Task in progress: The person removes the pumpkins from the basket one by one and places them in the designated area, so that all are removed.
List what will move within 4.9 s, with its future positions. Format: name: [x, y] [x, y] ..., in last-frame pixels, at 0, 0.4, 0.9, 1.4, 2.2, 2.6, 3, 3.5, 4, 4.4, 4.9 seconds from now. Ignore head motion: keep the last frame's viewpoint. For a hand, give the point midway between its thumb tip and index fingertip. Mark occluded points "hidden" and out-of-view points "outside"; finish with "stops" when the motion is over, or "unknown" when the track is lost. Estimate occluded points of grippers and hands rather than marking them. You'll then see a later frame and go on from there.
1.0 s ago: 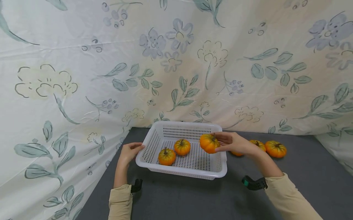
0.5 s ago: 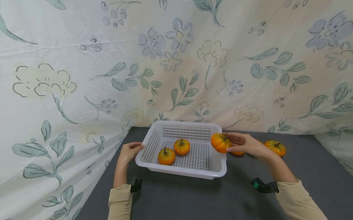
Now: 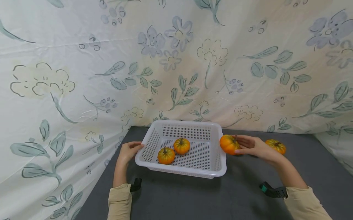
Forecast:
small orange pumpkin: [229, 144] [234, 147] [234, 151] [236, 157] [240, 161] [240, 162] [239, 162] [236, 161] stops
right hand: [237, 143] [242, 146] [244, 150] [246, 156] [248, 160] [248, 160] [246, 160] [247, 160] [248, 159] [249, 157] [250, 152]

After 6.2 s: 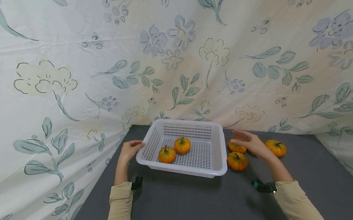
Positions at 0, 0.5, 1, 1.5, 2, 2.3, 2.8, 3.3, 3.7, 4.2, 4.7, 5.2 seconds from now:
right hand: [235, 135] [225, 132] [216, 129] [208, 129] [201, 130] [198, 131] [195, 133] [190, 136] [188, 140] [185, 142] [185, 145] [185, 146]

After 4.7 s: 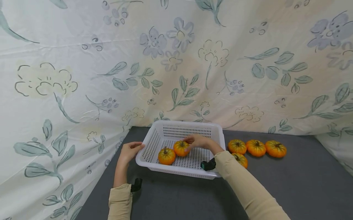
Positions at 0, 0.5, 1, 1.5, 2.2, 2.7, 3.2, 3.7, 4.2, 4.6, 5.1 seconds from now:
small orange pumpkin: [181, 149] [181, 149] [181, 149] [181, 148] [181, 143] [183, 140] [187, 137] [192, 136] [197, 135] [202, 134] [211, 137]
right hand: [184, 146] [185, 147] [185, 146] [185, 146] [185, 141] [188, 138] [192, 135] [198, 134] [204, 133] [209, 133] [219, 136]

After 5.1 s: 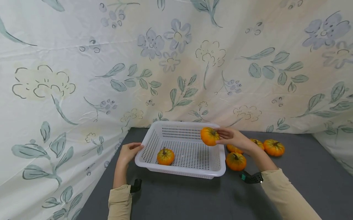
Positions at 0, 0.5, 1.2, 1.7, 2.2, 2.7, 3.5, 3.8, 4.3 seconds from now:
small orange pumpkin: [210, 136] [219, 137] [234, 143] [244, 149] [251, 154] [255, 159] stops
right hand: [217, 135] [226, 137] [244, 142] [255, 148] [261, 154] [265, 158] stops

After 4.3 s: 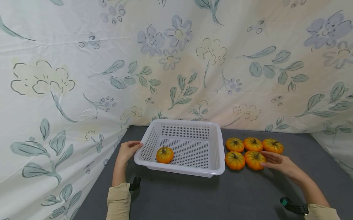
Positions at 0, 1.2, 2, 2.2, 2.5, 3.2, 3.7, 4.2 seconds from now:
right hand: [263, 157] [265, 150] [257, 143] [254, 142] [249, 139] [235, 135] [228, 133] [220, 132]

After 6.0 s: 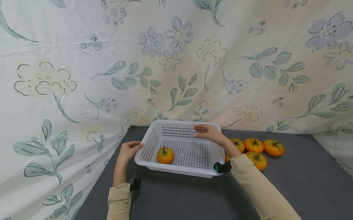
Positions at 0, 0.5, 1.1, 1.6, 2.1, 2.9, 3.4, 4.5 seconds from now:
right hand: [195, 131] [189, 133] [181, 137] [175, 143] [171, 147] [167, 153] [169, 157] [170, 156]

